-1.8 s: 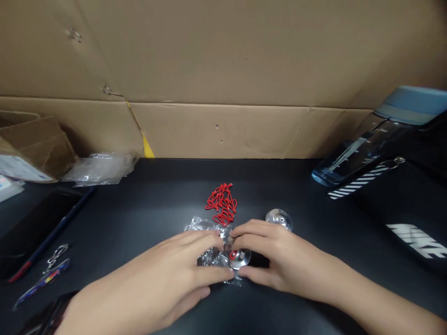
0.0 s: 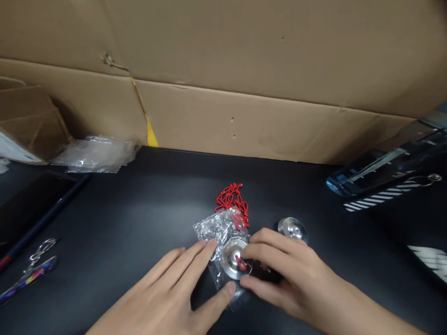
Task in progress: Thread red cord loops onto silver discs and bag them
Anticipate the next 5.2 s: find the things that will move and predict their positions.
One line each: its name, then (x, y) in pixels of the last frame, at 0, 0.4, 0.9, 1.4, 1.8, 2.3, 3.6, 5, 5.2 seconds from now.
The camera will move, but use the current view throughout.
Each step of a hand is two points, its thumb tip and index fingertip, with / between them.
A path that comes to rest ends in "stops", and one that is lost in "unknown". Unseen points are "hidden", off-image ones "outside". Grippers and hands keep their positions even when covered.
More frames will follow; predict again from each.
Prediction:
silver disc with red cord attached: (237, 258) (232, 234) (235, 237) (245, 246) (261, 224) (246, 256) (245, 256) (239, 252) (240, 254)
small clear plastic bag: (223, 251) (232, 265) (243, 266) (263, 270) (276, 247) (260, 294) (252, 275) (239, 278) (241, 283)
small clear plastic bag: hidden hidden hidden (241, 287) (239, 275) (215, 255) stops
left hand: (205, 308)/(232, 283) (215, 314)/(239, 292) (216, 294)/(225, 287) (229, 318)/(237, 304) (219, 302)/(225, 295) (232, 306)/(246, 291) (211, 256)/(199, 270) (221, 269)/(222, 280) (240, 316)/(229, 277)
right hand: (248, 281)/(238, 259) (247, 250)/(237, 236) (258, 244)/(249, 243) (269, 244)/(263, 245) (285, 225)/(284, 223) (261, 269)/(257, 260) (267, 263)/(271, 274) (263, 277)/(269, 287) (263, 282)/(270, 293)

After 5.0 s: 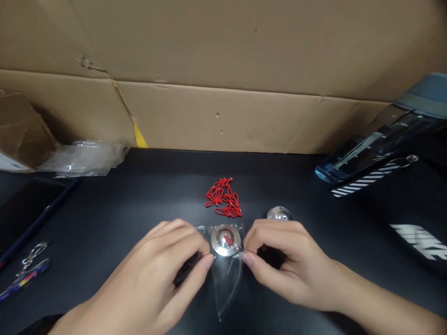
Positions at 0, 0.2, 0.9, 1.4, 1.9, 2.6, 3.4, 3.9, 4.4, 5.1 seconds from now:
silver disc with red cord attached: (226, 240) (227, 242) (224, 244) (223, 243) (218, 247) (219, 240) (228, 240) (229, 242) (159, 165) (165, 157)
small clear plastic bag: (226, 263) (227, 268) (228, 264) (225, 256) (219, 250) (217, 247) (227, 241) (227, 242) (162, 163) (164, 156)
small clear plastic bag: (203, 245) (203, 245) (203, 245) (203, 245) (203, 245) (203, 245) (203, 245) (203, 245) (203, 245) (185, 241)
left hand: (209, 257)/(210, 267) (226, 298)/(217, 263) (214, 272)/(213, 280) (211, 272)/(217, 287) (203, 258)/(196, 271) (203, 247)/(215, 236) (214, 257)/(232, 242) (213, 243)/(231, 235) (154, 172)/(153, 166) (185, 227)/(196, 222)
right hand: (247, 260)/(253, 269) (247, 265)/(253, 274) (244, 271)/(254, 280) (245, 274)/(252, 284) (245, 258)/(253, 270) (242, 248)/(223, 244) (239, 260)/(226, 236) (242, 259)/(231, 242) (262, 254)/(245, 235) (261, 236)/(245, 225)

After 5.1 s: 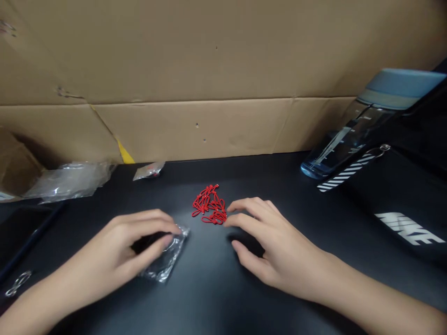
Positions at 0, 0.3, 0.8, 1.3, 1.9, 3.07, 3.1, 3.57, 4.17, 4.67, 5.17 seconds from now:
small clear plastic bag: (166, 254) (192, 271) (193, 257) (197, 271) (180, 275) (193, 291) (193, 291) (196, 266) (186, 293) (172, 305) (166, 309)
silver disc: (268, 221) (268, 221) (268, 221) (268, 221) (268, 221) (268, 221) (268, 221) (267, 221) (267, 222) (219, 290) (182, 256)
left hand: (168, 239)/(180, 233) (186, 275)/(208, 256) (183, 264)/(202, 247) (188, 266)/(206, 248) (158, 216)/(164, 199) (138, 202)/(144, 182) (146, 209)/(155, 187) (178, 280)/(199, 262) (186, 299)/(204, 283) (186, 287)/(208, 273) (172, 262)/(164, 271)
right hand: (241, 241)/(226, 231) (247, 232)/(235, 221) (266, 231)/(247, 214) (241, 240)/(221, 221) (242, 245)/(219, 229) (220, 305)/(205, 303) (220, 305)/(205, 302) (244, 247)/(229, 239) (276, 226)/(256, 215) (230, 312)/(216, 257) (240, 234)/(221, 222)

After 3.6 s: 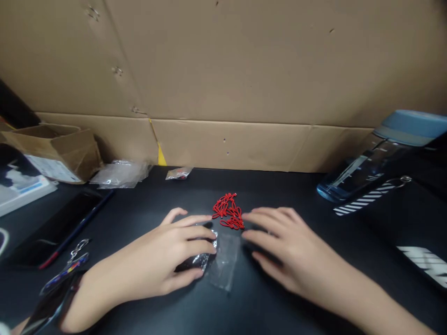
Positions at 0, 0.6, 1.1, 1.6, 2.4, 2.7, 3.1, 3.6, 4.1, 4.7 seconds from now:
small clear plastic bag: (217, 260) (210, 279) (207, 279) (200, 286) (202, 318) stops
silver disc: (281, 234) (280, 234) (239, 278) (208, 245) (202, 221) (204, 226) (207, 231) (212, 244) (216, 252) (218, 258)
red cord loop: hidden hidden hidden hidden (245, 221) (248, 222) (248, 224) (246, 227) (244, 230) hidden
left hand: (201, 269)/(219, 257) (209, 283)/(225, 273) (213, 270)/(235, 259) (201, 249)/(196, 254) (212, 231)/(200, 226) (213, 239)/(198, 228) (214, 247)/(202, 229) (218, 267)/(216, 233) (220, 275)/(221, 236) (221, 285)/(227, 248)
right hand: (260, 250)/(246, 241) (290, 239)/(270, 225) (250, 296)/(239, 250) (256, 238)/(240, 225) (257, 233)/(249, 230) (259, 231)/(252, 223) (258, 229)/(251, 230) (256, 233)/(253, 238) (257, 235)/(250, 239) (253, 256)/(240, 251)

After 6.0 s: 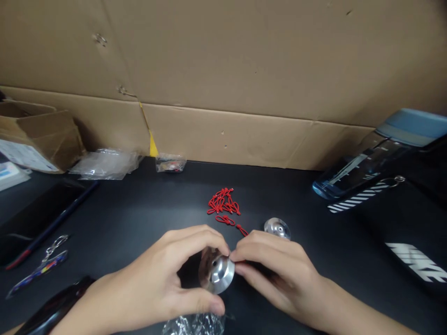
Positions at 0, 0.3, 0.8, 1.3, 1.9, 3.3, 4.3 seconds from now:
silver disc: (217, 270) (218, 266) (218, 263) (217, 260) (218, 257) (212, 244) (221, 249)
red cord loop: hidden hidden hidden (227, 252) (226, 257) (243, 236) (223, 248)
left hand: (224, 311)/(231, 259) (224, 305)/(232, 253) (226, 302)/(231, 252) (221, 288)/(232, 245) (216, 272)/(231, 230) (221, 247)/(223, 251) (227, 272)/(244, 259)
right hand: (243, 269)/(231, 262) (248, 268)/(238, 264) (250, 276)/(226, 275) (245, 268)/(226, 264) (239, 263)/(227, 264) (250, 239)/(237, 238) (234, 254)/(227, 256)

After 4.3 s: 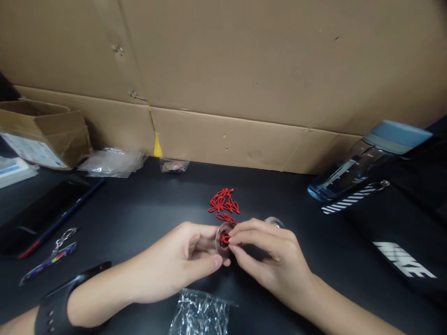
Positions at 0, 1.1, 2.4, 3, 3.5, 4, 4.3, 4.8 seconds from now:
silver disc: (224, 240) (230, 254) (230, 252) (230, 252) (231, 254) (228, 257) (225, 266) (227, 256)
red cord loop: (226, 239) (241, 255) (243, 253) (234, 250) (241, 253) (236, 254) (233, 254) (228, 255)
left hand: (230, 259)/(245, 250) (231, 273)/(238, 276) (231, 273)/(236, 270) (231, 272)/(234, 269) (232, 275)/(234, 272) (230, 281)/(232, 279) (227, 293)/(225, 284) (227, 276)/(227, 278)
right hand: (236, 245)/(230, 246) (238, 251)/(233, 262) (239, 252)/(235, 262) (238, 249)/(237, 258) (240, 255)/(235, 266) (237, 261)/(231, 269) (234, 271)/(228, 278) (234, 260)/(231, 266)

